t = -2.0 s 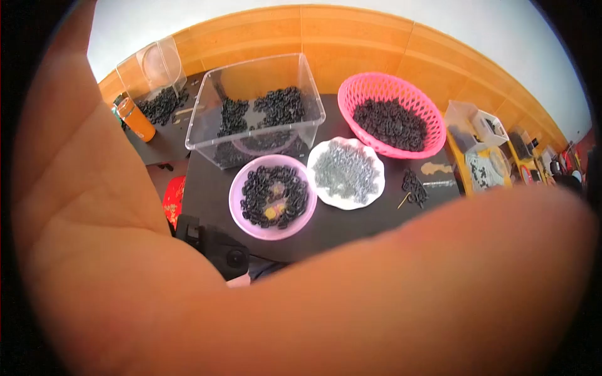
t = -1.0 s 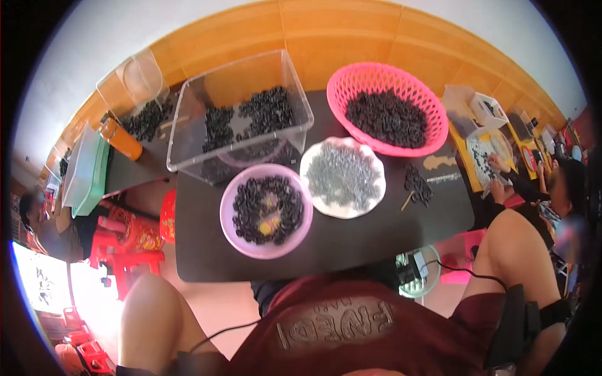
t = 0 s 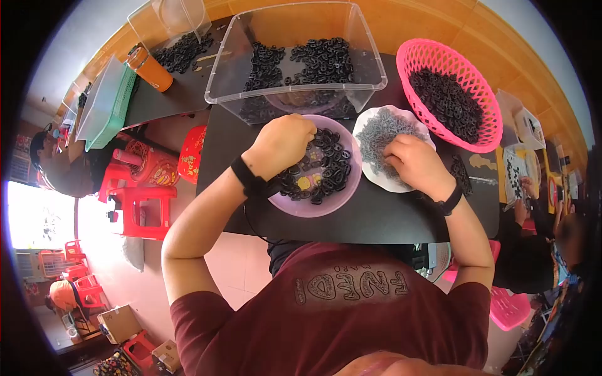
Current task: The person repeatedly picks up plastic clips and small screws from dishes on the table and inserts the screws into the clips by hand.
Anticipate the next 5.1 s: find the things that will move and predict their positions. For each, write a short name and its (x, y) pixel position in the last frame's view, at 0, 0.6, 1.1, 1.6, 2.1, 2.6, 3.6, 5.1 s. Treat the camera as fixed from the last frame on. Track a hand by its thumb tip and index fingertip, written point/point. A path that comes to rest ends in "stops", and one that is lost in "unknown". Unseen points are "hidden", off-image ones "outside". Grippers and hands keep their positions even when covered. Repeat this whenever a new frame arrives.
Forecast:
left hand: (307, 136)/(308, 133) (313, 144)/(314, 138) (312, 159)/(313, 154) (325, 149)/(326, 141) (398, 138)/(402, 133) (394, 139)/(400, 131) (396, 140)/(400, 131) (395, 136)/(397, 124)
right hand: (392, 159)/(390, 155) (398, 159)/(398, 155) (396, 152)/(401, 151) (399, 143)/(398, 143) (407, 137)/(402, 132) (407, 147)/(410, 137) (407, 150)/(409, 139) (409, 141)/(408, 134)

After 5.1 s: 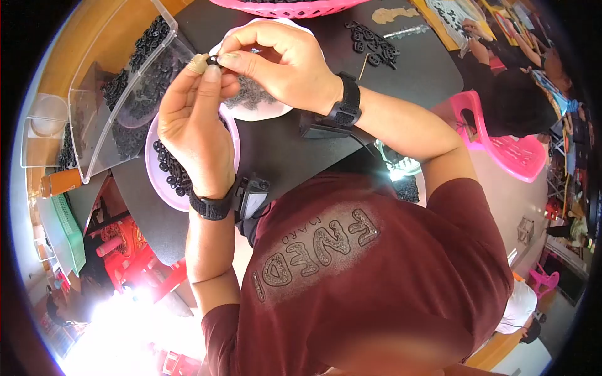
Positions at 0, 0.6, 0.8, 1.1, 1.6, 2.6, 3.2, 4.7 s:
small black plastic clip: (213, 61) (214, 61) (217, 61) (225, 63) (223, 63) (215, 66) (213, 69) (223, 68)
left hand: (209, 72)/(204, 56) (210, 73)/(204, 57) (216, 73)/(208, 58) (219, 75)/(213, 66) (219, 75)/(210, 66) (208, 77)/(205, 61) (206, 77)/(205, 62) (213, 78)/(211, 67)
right hand: (228, 60)/(224, 54) (233, 63)/(226, 54) (238, 64)/(230, 56) (240, 66)/(231, 61) (236, 67)/(227, 62) (261, 84)/(263, 81) (244, 60)/(243, 57) (237, 71)/(234, 69)

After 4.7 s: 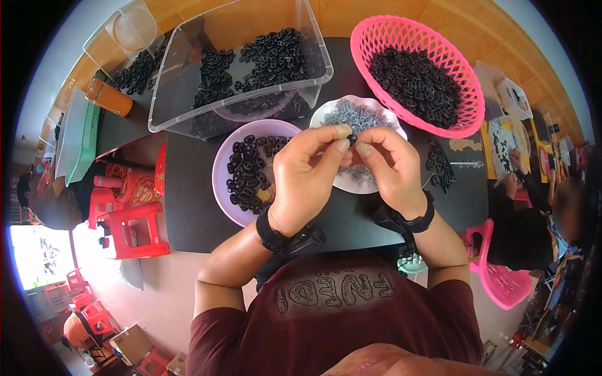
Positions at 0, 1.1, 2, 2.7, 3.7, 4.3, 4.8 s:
left hand: (342, 143)/(343, 132) (338, 151)/(350, 140) (340, 143)/(344, 131) (338, 140)/(346, 133) (354, 151)/(354, 143) (341, 142)/(343, 132) (342, 144)/(345, 134)

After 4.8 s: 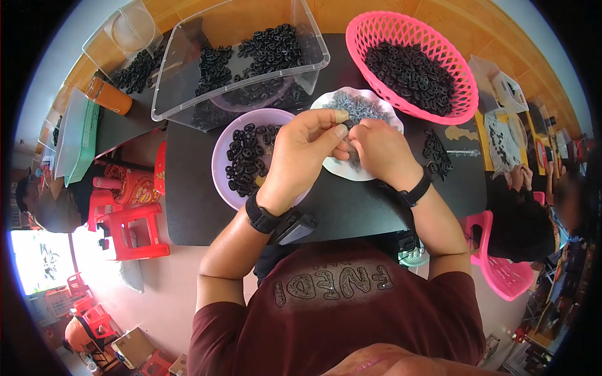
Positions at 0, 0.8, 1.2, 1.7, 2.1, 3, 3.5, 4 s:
small black plastic clip: (348, 123) hidden hidden (380, 104) (314, 77) (337, 77) (370, 104) (374, 111)
small silver screw: hidden hidden hidden hidden hidden (356, 142) (372, 115) (378, 116)
left hand: (340, 128)/(343, 119) (371, 239)/(388, 233) (478, 280)/(493, 252) (367, 120)/(376, 95) (309, 86)/(311, 62) (329, 79)/(334, 69) (358, 106)/(368, 95) (363, 115)/(370, 100)
right hand: (357, 141)/(357, 140) (364, 124)/(362, 121) (363, 118)/(361, 109) (372, 117)/(368, 111) (396, 145)/(395, 140) (367, 145)/(366, 139) (371, 125)/(381, 115) (375, 128)/(388, 121)

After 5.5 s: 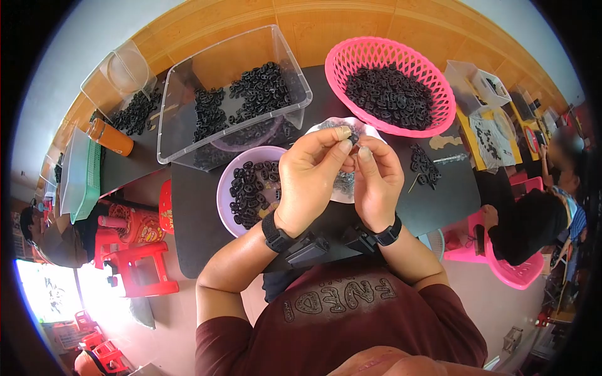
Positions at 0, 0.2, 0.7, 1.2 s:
small black plastic clip: (354, 138) (354, 141) (355, 140) (322, 116)
left hand: (347, 144)/(347, 133) (347, 145)/(348, 135) (347, 145)/(347, 134) (315, 122)/(316, 107)
right hand: (364, 153)/(363, 141) (362, 152)/(358, 143) (374, 148)/(364, 137) (464, 353)/(454, 350)

